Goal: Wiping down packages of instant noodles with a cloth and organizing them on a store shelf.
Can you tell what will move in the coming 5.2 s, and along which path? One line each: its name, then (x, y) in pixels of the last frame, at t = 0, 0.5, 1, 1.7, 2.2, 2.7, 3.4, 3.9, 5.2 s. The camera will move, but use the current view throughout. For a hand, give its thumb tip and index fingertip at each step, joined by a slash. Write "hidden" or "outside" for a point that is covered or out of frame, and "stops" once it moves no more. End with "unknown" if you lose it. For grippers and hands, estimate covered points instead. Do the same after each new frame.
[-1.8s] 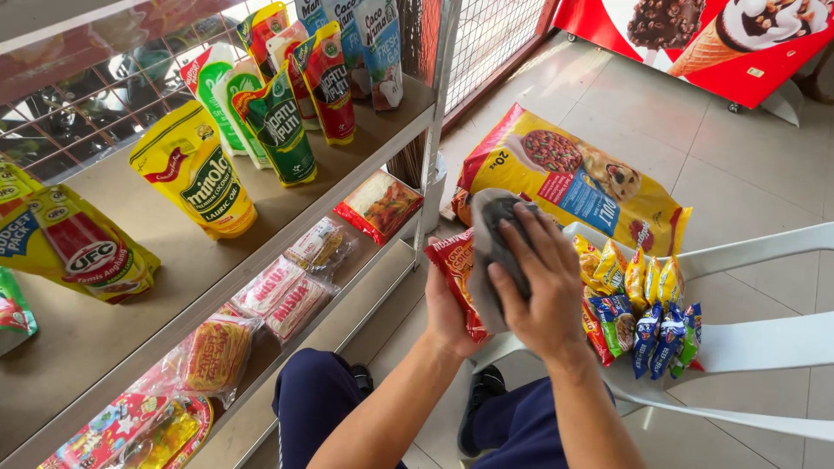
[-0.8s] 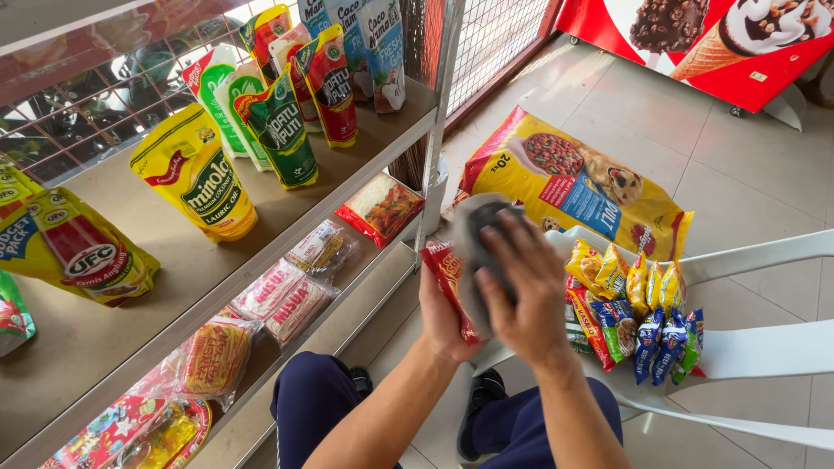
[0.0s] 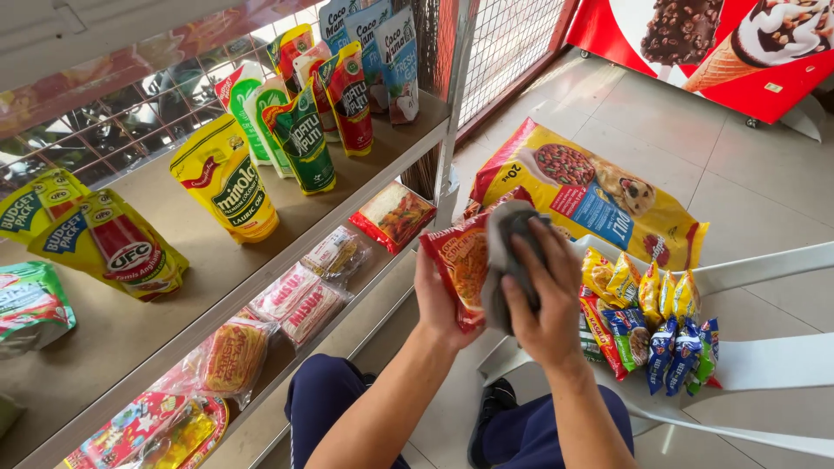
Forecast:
red instant noodle packet: (472, 263) (468, 267) (470, 269) (479, 244) (469, 241) (483, 235) (474, 256) (512, 230) (519, 271)
grey wiping cloth: (516, 264) (507, 259) (508, 252) (465, 305) (504, 278) (496, 285) (512, 254) (494, 268) (553, 258)
left hand: (419, 235)/(489, 222) (425, 237)/(484, 222) (426, 238)/(487, 222) (417, 229)/(479, 216) (416, 234)/(489, 225) (428, 234)/(491, 228) (446, 231)/(504, 221) (443, 239)/(510, 232) (492, 255)/(516, 233)
right hand: (489, 292)/(493, 251) (493, 272)/(497, 228) (498, 260)/(508, 220) (457, 333)/(452, 288) (484, 312)/(487, 271) (476, 328)/(471, 287) (511, 268)/(517, 230) (499, 283)/(504, 237) (541, 277)/(539, 249)

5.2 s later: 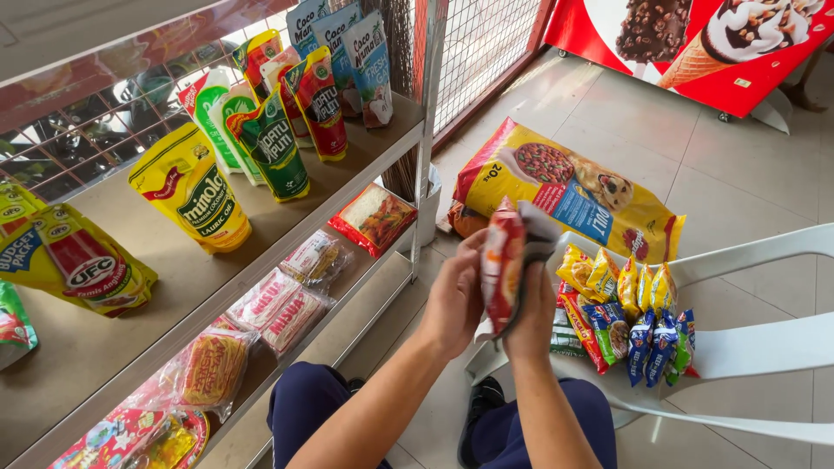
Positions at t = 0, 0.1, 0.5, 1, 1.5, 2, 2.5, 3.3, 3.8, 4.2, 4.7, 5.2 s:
red instant noodle packet: (502, 264) (529, 264) (512, 259) (457, 241) (463, 254) (454, 263) (455, 265) (449, 260) (448, 262) (463, 230) stops
grey wiping cloth: (536, 250) (546, 236) (543, 288) (544, 269) (492, 266) (481, 254) (489, 239) (487, 258) (497, 259) (467, 279) stops
left hand: (473, 249)/(497, 227) (505, 269)/(508, 233) (512, 276)/(472, 227) (452, 242)/(454, 228) (418, 240)/(484, 231) (440, 237)/(478, 231) (425, 232)/(474, 218) (410, 234)/(467, 222) (404, 227)/(476, 217) (399, 222)/(457, 224) (404, 223)/(468, 216) (407, 227)/(458, 215)
right hand: (524, 269)/(521, 241) (534, 264)/(528, 243) (590, 254)/(516, 225) (576, 251)/(555, 230) (498, 273)/(503, 234) (480, 266)/(489, 223) (480, 247)/(493, 207) (463, 292)/(463, 246) (469, 292)/(466, 248) (452, 307)/(444, 264) (443, 317)/(438, 273) (441, 310)/(435, 264)

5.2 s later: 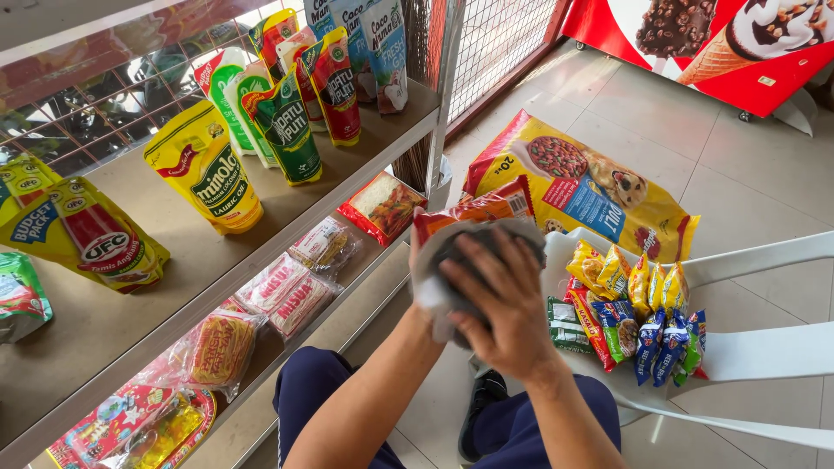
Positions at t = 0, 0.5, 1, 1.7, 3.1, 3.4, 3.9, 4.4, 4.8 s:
red instant noodle packet: (474, 221) (472, 222) (468, 217) (470, 257) (476, 217) (451, 255) (453, 255) (455, 253) (471, 225)
grey wiping cloth: (472, 276) (456, 282) (465, 267) (510, 242) (467, 257) (486, 238) (491, 242) (497, 244) (468, 278)
left hand: (416, 223)/(468, 212) (413, 220)/(480, 212) (408, 218)/(460, 208) (431, 214)/(488, 203) (425, 224)/(477, 207) (406, 220)/(472, 206) (411, 219)/(474, 207) stops
right hand: (450, 307)/(445, 260) (435, 310)/(428, 264) (446, 293)/(440, 249) (499, 236)/(508, 198) (453, 272)/(455, 224) (464, 255)/(478, 205) (471, 255)/(481, 211) (480, 253)/(487, 212) (438, 310)/(434, 266)

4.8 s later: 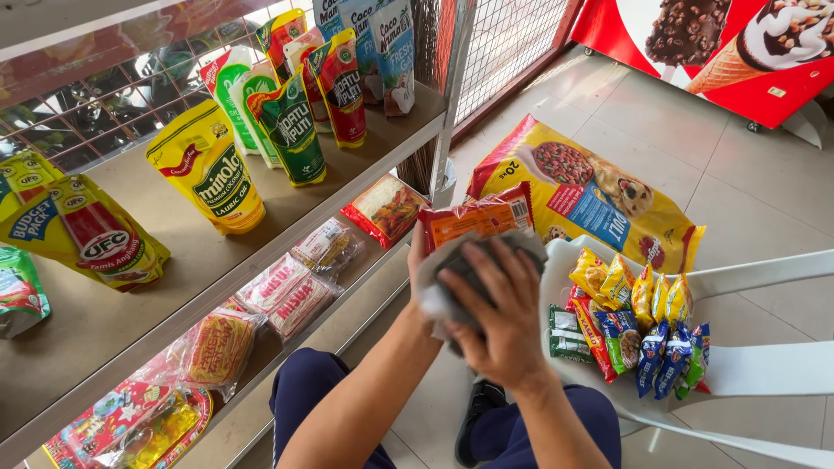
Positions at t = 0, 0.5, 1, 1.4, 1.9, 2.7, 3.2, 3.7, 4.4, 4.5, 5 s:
red instant noodle packet: (477, 229) (472, 233) (473, 258) (460, 249) (471, 262) (465, 260) (470, 265) (541, 296) (493, 259) (501, 251) (497, 239)
grey wiping cloth: (474, 284) (458, 299) (518, 250) (510, 296) (495, 269) (493, 275) (501, 276) (533, 253) (589, 272) (592, 268) (489, 295)
left hand: (421, 219)/(478, 217) (425, 208)/(480, 210) (437, 220)/(488, 213) (405, 216)/(473, 207) (437, 224)/(493, 219) (440, 229)/(492, 225) (442, 233)/(494, 231) (541, 287)/(514, 238) (471, 247)/(483, 243) (468, 243)/(486, 235) (444, 228)/(491, 233)
right hand: (443, 316)/(440, 271) (439, 319)/(435, 276) (525, 227)/(527, 199) (517, 275)/(527, 243) (490, 271)/(497, 233) (472, 290)/(473, 247) (485, 297)/(485, 248) (560, 260)/(532, 245) (622, 261)/(602, 238) (617, 261)/(598, 237) (465, 312)/(462, 269)

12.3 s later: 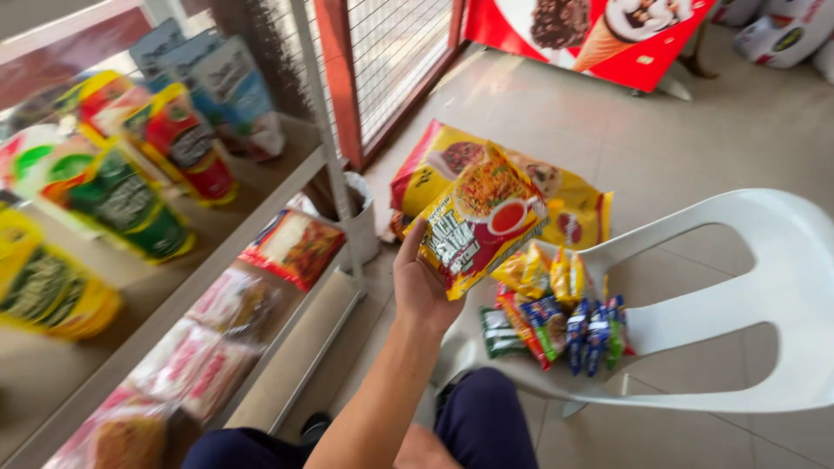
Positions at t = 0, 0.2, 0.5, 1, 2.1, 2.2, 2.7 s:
grey wiping cloth: hidden (421, 466) (466, 352) (371, 329) (357, 345) (393, 312) (388, 320)
yellow Quickchow noodle packet: (476, 221) (430, 281) (389, 307) (368, 284) (362, 280) (356, 297) (365, 302)
left hand: (419, 225)/(449, 209) (369, 272)/(406, 256) (292, 307)/(362, 280) (297, 294)/(361, 263) (289, 283)/(354, 257) (285, 284)/(356, 257) (316, 287)/(371, 262)

